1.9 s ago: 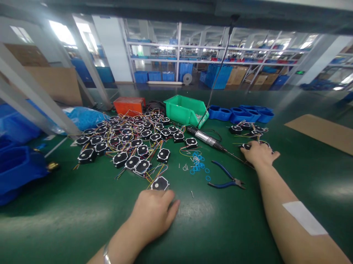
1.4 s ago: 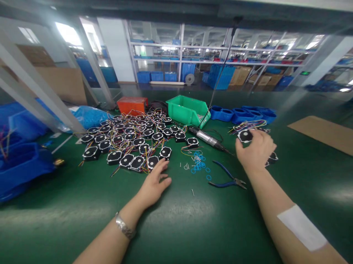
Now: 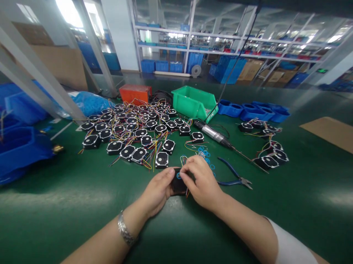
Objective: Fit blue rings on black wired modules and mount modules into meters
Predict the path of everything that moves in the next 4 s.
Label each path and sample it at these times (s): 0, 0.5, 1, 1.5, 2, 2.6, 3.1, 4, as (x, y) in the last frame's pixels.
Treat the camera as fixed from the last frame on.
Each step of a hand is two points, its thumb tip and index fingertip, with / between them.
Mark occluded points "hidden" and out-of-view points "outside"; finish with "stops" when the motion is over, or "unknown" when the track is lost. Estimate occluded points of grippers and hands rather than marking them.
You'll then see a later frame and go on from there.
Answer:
black wired module: (178, 181) (167, 177) (165, 175) (172, 175) (168, 168) (165, 168) (173, 171) (177, 176)
small blue ring: (179, 175) (170, 172) (163, 168) hidden hidden hidden hidden hidden
left hand: (175, 169)/(183, 171) (168, 163)/(173, 169) (171, 168)/(170, 166) (176, 181)/(172, 162) (172, 174)/(163, 157) (172, 178)/(166, 158) (175, 177)/(172, 162) (181, 188)/(178, 167)
right hand: (183, 173)/(183, 174) (195, 166)/(196, 166) (200, 185)/(194, 187) (187, 172)/(189, 170) (191, 166)/(186, 160) (193, 162)/(184, 160) (192, 166)/(189, 167) (189, 166)/(187, 167)

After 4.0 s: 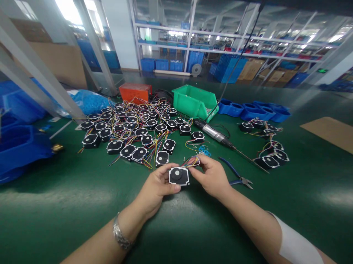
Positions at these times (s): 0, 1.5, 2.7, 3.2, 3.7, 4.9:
black wired module: (179, 176) (184, 187) (179, 197) (178, 194) (179, 186) (168, 164)
black wired module: (270, 162) (270, 162) (270, 162) (270, 162) (270, 162) (181, 180)
left hand: (182, 188)/(179, 167) (182, 186)/(176, 175) (184, 187)/(179, 170) (183, 185)/(179, 172) (190, 214)/(194, 211) (179, 177)/(187, 174)
right hand: (190, 166)/(188, 166) (190, 170)/(184, 173) (184, 180)/(181, 181) (188, 171)/(178, 169) (232, 148)/(227, 143) (189, 189)/(186, 169)

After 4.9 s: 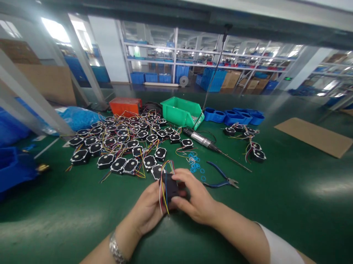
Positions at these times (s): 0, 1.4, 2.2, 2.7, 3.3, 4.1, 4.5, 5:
black wired module: (170, 186) (166, 147) (178, 192) (176, 191) (166, 183) (168, 179) (167, 179) (165, 177)
black wired module: (131, 166) (127, 166) (120, 171) stops
small blue ring: hidden hidden (181, 180) (174, 186) hidden hidden hidden hidden
left hand: (168, 183)/(176, 180) (169, 144)/(170, 143) (174, 177)/(180, 180) (174, 178)/(178, 182) (171, 176)/(169, 177) (173, 185)/(170, 168) (171, 182)/(167, 169) (170, 180)/(161, 166)
right hand: (177, 193)/(174, 175) (194, 163)/(193, 164) (184, 176)/(184, 178) (183, 174)/(180, 174) (187, 170)/(188, 171) (181, 174)/(179, 175) (179, 178)/(175, 176) (196, 160)/(196, 161)

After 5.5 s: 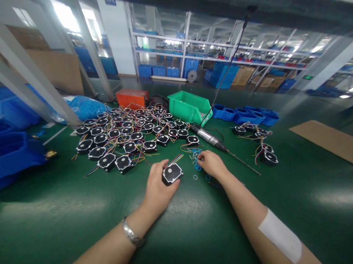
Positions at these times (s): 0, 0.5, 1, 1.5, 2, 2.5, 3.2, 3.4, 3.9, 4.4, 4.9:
black wired module: (172, 174) (174, 174) (173, 174) (174, 173) (176, 176) (176, 176) (178, 188) (178, 189) (171, 178) (163, 170) (170, 180)
left hand: (175, 179)/(169, 162) (180, 182)/(174, 165) (175, 174)/(173, 164) (174, 171)/(172, 165) (177, 175)/(174, 167) (177, 175)/(173, 166) (181, 185)/(177, 165) (182, 186)/(177, 166) (171, 171)/(166, 169) (164, 165)/(165, 161) (173, 177)/(172, 163)
right hand: (199, 160)/(198, 160) (203, 173)/(200, 170) (200, 164)/(199, 164) (189, 168)/(186, 169) (188, 167)/(185, 167) (185, 169)/(181, 169) (185, 170)/(183, 171) (183, 172)/(181, 173) (190, 164)/(184, 161) (184, 168)/(179, 163) (183, 169)/(183, 169)

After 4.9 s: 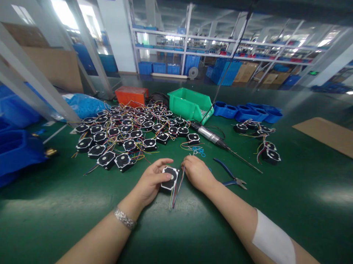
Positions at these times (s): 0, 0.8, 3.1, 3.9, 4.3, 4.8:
black wired module: (169, 178) (176, 191) (164, 147) stops
black wired module: (270, 147) (270, 147) hidden (201, 166) (164, 171) (166, 171)
left hand: (172, 175)/(172, 161) (180, 186)/(178, 175) (167, 165)/(164, 156) (188, 189)/(188, 175) (167, 164)/(170, 163) (167, 162)/(172, 165)

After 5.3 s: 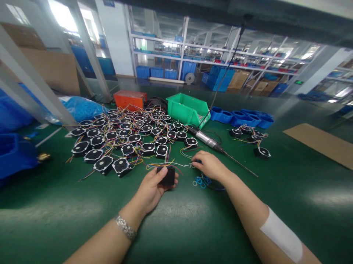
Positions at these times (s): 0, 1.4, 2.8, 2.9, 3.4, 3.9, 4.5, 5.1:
left hand: (168, 168)/(172, 169) (167, 168)/(175, 171) (170, 169)/(170, 168) (171, 169)/(170, 168) (172, 173)/(173, 167) (175, 182)/(171, 167) (172, 181)/(166, 161) (173, 177)/(167, 161)
right hand: (193, 162)/(192, 160) (202, 160)/(202, 161) (193, 168)/(187, 163) (193, 167)/(188, 165) (193, 170)/(191, 172) (187, 164)/(185, 163) (183, 172)/(179, 170) (177, 175)/(177, 175)

